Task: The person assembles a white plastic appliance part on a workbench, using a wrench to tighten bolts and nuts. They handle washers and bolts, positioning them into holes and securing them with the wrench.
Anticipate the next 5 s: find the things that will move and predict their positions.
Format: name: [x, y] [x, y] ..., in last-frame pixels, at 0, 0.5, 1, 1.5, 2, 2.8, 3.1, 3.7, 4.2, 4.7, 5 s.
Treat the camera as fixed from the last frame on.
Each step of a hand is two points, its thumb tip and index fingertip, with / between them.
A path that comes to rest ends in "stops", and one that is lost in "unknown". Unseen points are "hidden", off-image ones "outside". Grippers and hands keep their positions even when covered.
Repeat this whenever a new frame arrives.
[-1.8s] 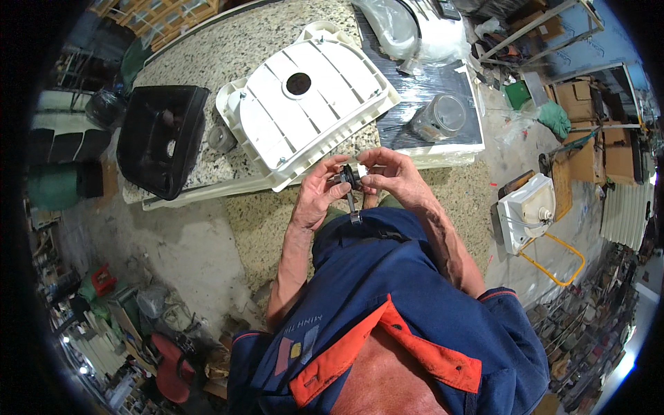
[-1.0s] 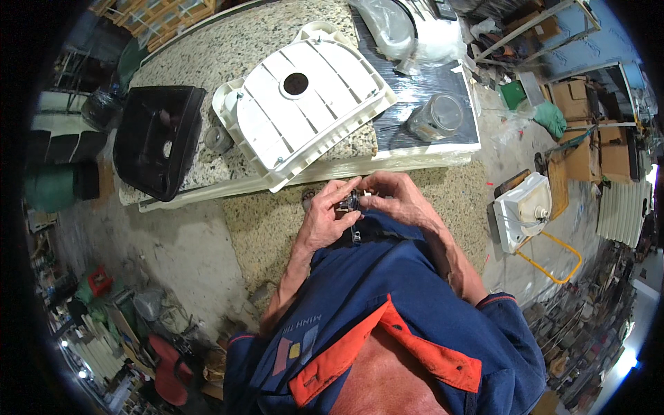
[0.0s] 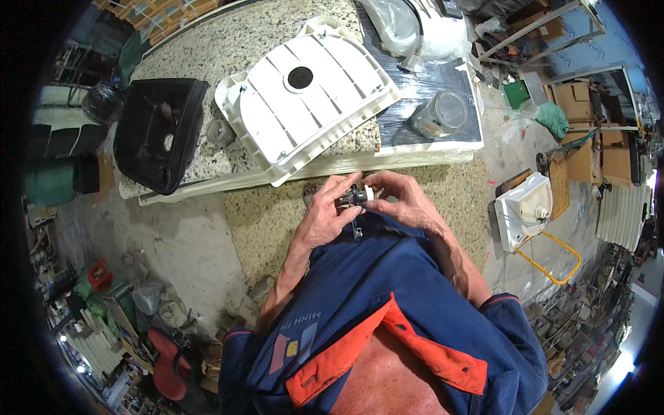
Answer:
chrome faucet with threaded stem: [351, 199] [346, 204] [352, 206] [354, 206] [351, 204] [349, 196] [355, 191] [375, 187] [336, 186] [300, 198] [295, 201]
white plastic nut: [368, 193] [360, 199] [368, 201] [370, 201] [366, 197] [366, 190] [375, 185] [391, 178] [353, 182] [321, 191] [315, 195]
black rubber washer: [357, 195] [350, 200] [357, 203] [358, 202] [354, 200] [351, 193] [358, 188] [378, 184] [336, 183] [304, 195] [298, 199]
left hand: [358, 209]/[360, 173] [350, 214]/[354, 181] [357, 218]/[362, 183] [357, 219]/[363, 184] [352, 217]/[357, 182] [352, 212]/[357, 174] [358, 209]/[363, 170] [378, 202]/[381, 163] [335, 202]/[343, 164] [302, 210]/[310, 176] [298, 215]/[307, 184]
right hand: [368, 203]/[365, 178] [368, 208]/[363, 188] [369, 211]/[367, 191] [367, 214]/[365, 191] [363, 208]/[359, 188] [364, 202]/[363, 181] [371, 195]/[372, 169] [389, 193]/[387, 168] [346, 191]/[347, 168] [313, 203]/[316, 185] [308, 207]/[314, 187]

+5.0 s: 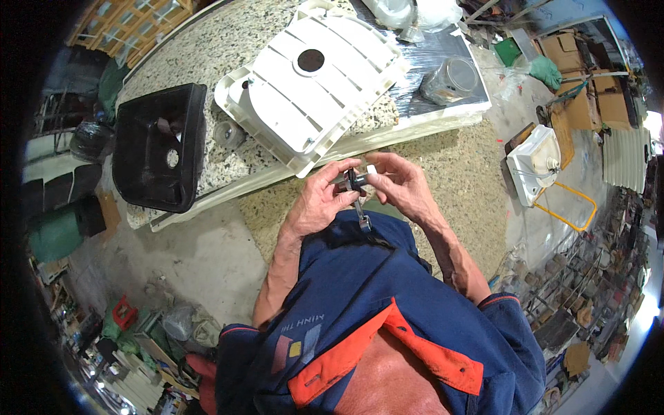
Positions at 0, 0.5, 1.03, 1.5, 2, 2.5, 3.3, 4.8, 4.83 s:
chrome faucet with threaded stem: [351, 183] [356, 188] [359, 182] [358, 187] [364, 187] [375, 177] [377, 173] [353, 161] [353, 160]
white plastic nut: [370, 172] [379, 183] hidden hidden hidden hidden hidden [434, 172] [429, 173]
black rubber washer: [354, 179] [358, 185] [358, 179] [361, 187] [366, 188] [373, 181] [376, 170] [421, 156] [415, 159]
left hand: [357, 197]/[360, 163] [358, 198]/[364, 171] [358, 188]/[355, 164] [360, 199]/[356, 179] [365, 196]/[363, 178] [376, 188]/[373, 171] [370, 182]/[373, 160] [348, 172]/[351, 140] [348, 172]/[351, 138]
right hand: [367, 187]/[365, 165] [380, 195]/[375, 173] [369, 192]/[375, 183] [372, 194]/[372, 186] [374, 192]/[376, 186] [387, 184]/[390, 176] [387, 180]/[391, 172] [433, 152]/[434, 158] [429, 154]/[428, 159]

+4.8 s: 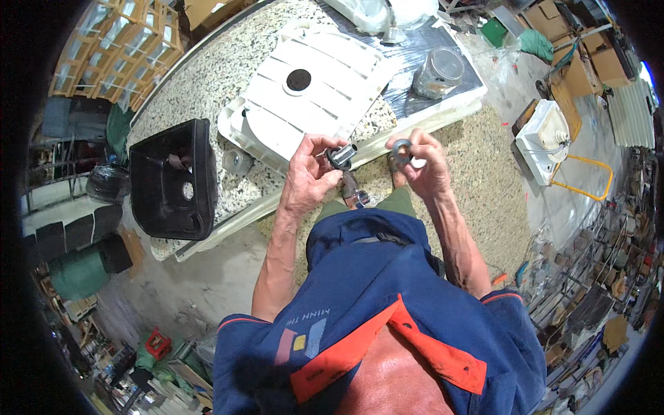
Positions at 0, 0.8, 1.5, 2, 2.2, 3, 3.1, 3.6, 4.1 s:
chrome faucet with threaded stem: [341, 162] [340, 152] [350, 162] [355, 161] [364, 160] [382, 131] [378, 124] [381, 100] [386, 98]
black rubber washer: [402, 150] [374, 137] [386, 148] [385, 146] [395, 140] [408, 110] [412, 104] stops
left hand: [339, 173]/[336, 142] [331, 158]/[331, 132] [340, 163]/[340, 141] [347, 161]/[349, 138] [356, 158]/[361, 137] [372, 127]/[380, 120] [367, 123]/[377, 117] [386, 107]/[369, 87] [391, 109]/[376, 81]
right hand: [413, 143]/[414, 148] [353, 135]/[350, 138] [360, 150]/[362, 151] [363, 148]/[364, 147] [372, 145]/[374, 145] [387, 110]/[392, 115] [392, 102]/[394, 110] [399, 100]/[399, 104] [393, 96]/[396, 105]

